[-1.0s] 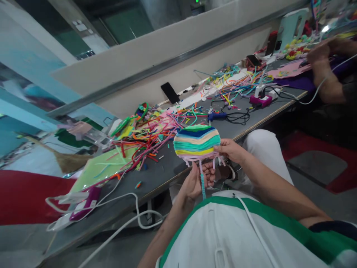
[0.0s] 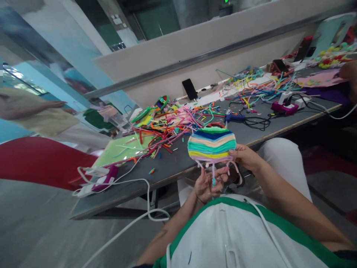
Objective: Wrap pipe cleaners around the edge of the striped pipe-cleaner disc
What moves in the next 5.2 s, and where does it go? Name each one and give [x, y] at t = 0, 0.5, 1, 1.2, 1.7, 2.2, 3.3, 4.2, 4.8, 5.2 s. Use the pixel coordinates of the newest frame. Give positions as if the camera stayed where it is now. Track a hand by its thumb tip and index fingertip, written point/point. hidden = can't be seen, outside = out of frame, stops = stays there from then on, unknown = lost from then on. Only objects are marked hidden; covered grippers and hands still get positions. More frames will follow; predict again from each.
striped pipe-cleaner disc with handle: [211, 145] [211, 146] [210, 148] [210, 149] [217, 129] [202, 99] [206, 99] [209, 106] [214, 115] [225, 116]
left hand: [205, 167]/[226, 169] [203, 166]/[226, 168] [208, 169]/[226, 168] [208, 169]/[226, 168] [186, 148]/[201, 142] [193, 105]/[195, 102] [194, 103]/[193, 99] [196, 107]/[200, 104] [203, 113]/[204, 109] [199, 118]/[202, 115]
right hand: [230, 152]/[223, 149] [229, 153]/[222, 151] [229, 153]/[222, 151] [229, 153]/[222, 151] [237, 134]/[230, 132] [232, 112]/[226, 109] [229, 120]/[226, 114] [242, 118]/[234, 114] [234, 126]/[229, 127] [236, 122]/[228, 120]

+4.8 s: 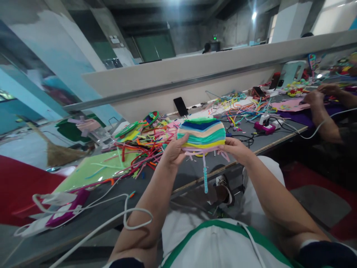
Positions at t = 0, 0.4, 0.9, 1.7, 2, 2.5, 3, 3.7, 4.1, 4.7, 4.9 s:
striped pipe-cleaner disc with handle: [202, 136] [212, 136] [212, 134] [205, 139] [201, 144] [199, 146] [199, 148] [197, 150] [195, 150] [193, 153] [198, 150]
left hand: [191, 133]/[193, 129] [187, 138]/[190, 135] [198, 157]/[198, 155] [186, 157]/[210, 163] [191, 166]/[211, 168] [190, 169]/[212, 172] [191, 170]/[213, 173] [191, 173]/[212, 173] [189, 174]/[210, 173] [189, 174]/[209, 174] [188, 172]/[209, 171]
right hand: [220, 147]/[216, 146] [221, 143]/[215, 140] [221, 141]/[216, 139] [218, 146]/[211, 146] [214, 150]/[208, 149] [213, 153]/[207, 153] [212, 155]/[206, 155] [211, 156]/[204, 156] [210, 157]/[203, 156] [209, 157]/[201, 157] [212, 154]/[206, 153]

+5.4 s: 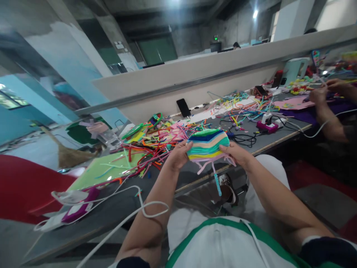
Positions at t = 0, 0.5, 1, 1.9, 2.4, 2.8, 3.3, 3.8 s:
striped pipe-cleaner disc with handle: [208, 146] [194, 136] [197, 137] stops
left hand: [192, 143]/[197, 140] [181, 137]/[181, 134] [183, 139]/[184, 136] stops
right hand: [221, 146]/[216, 147] [221, 144]/[212, 144] [214, 148]/[211, 147] [214, 150]/[213, 150] [214, 150]/[212, 149] [208, 157]/[203, 154] [214, 147]/[202, 159] [213, 149]/[203, 159]

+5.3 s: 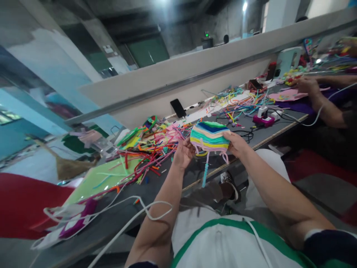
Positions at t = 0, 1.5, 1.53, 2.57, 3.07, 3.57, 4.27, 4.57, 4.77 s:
striped pipe-cleaner disc with handle: [210, 138] [219, 130] [219, 130] [215, 134] [215, 133] [208, 141] [224, 173] [216, 164] [211, 163]
right hand: [221, 135]/[218, 134] [230, 128]/[231, 128] [230, 128]/[231, 128] [227, 131]/[227, 130] [227, 131]/[226, 130] [217, 143]/[216, 135] [223, 154]/[213, 147] [221, 145]/[215, 140] [219, 144]/[216, 139]

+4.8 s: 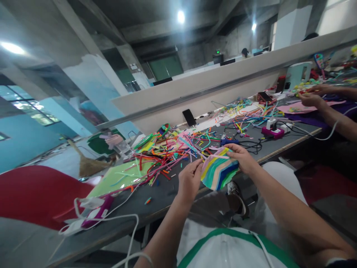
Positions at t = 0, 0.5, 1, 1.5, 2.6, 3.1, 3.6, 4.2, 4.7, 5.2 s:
striped pipe-cleaner disc with handle: [219, 170] [212, 176] [210, 177] [211, 177] [212, 178] [212, 180] [213, 181] [214, 183] [215, 186] [211, 183]
left hand: [201, 166]/[204, 160] [202, 168]/[204, 165] [200, 168]/[203, 167] [201, 168]/[203, 169] [200, 168]/[203, 169] [208, 165]/[208, 169] [208, 165]/[206, 171] [210, 168]/[207, 177] [212, 170]/[211, 178] [209, 167]/[210, 173]
right hand: [227, 153]/[224, 147] [218, 163]/[215, 156] [216, 165]/[212, 158] [215, 161]/[214, 159] [217, 158]/[218, 160] [215, 163]/[215, 164] [214, 164]/[214, 165] [213, 165]/[216, 168] [212, 175]/[214, 174] [217, 159]/[217, 160]

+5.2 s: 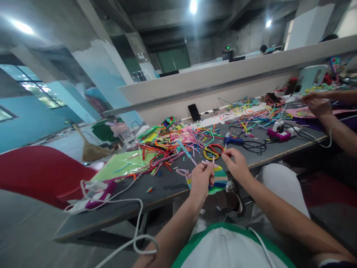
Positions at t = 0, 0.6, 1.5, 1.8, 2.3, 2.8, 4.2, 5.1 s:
left hand: [214, 163]/[214, 168] [212, 164]/[214, 170] [201, 176]/[202, 166] [202, 173]/[204, 163] [208, 175]/[211, 171] [215, 163]/[216, 165] [201, 168]/[200, 167] [196, 166]/[198, 162]
right hand: [222, 156]/[222, 156] [217, 165]/[214, 166] [221, 164]/[218, 165] [219, 165]/[216, 167] [220, 163]/[217, 165] [219, 169]/[215, 171] [227, 154]/[227, 157] [225, 155]/[225, 157]

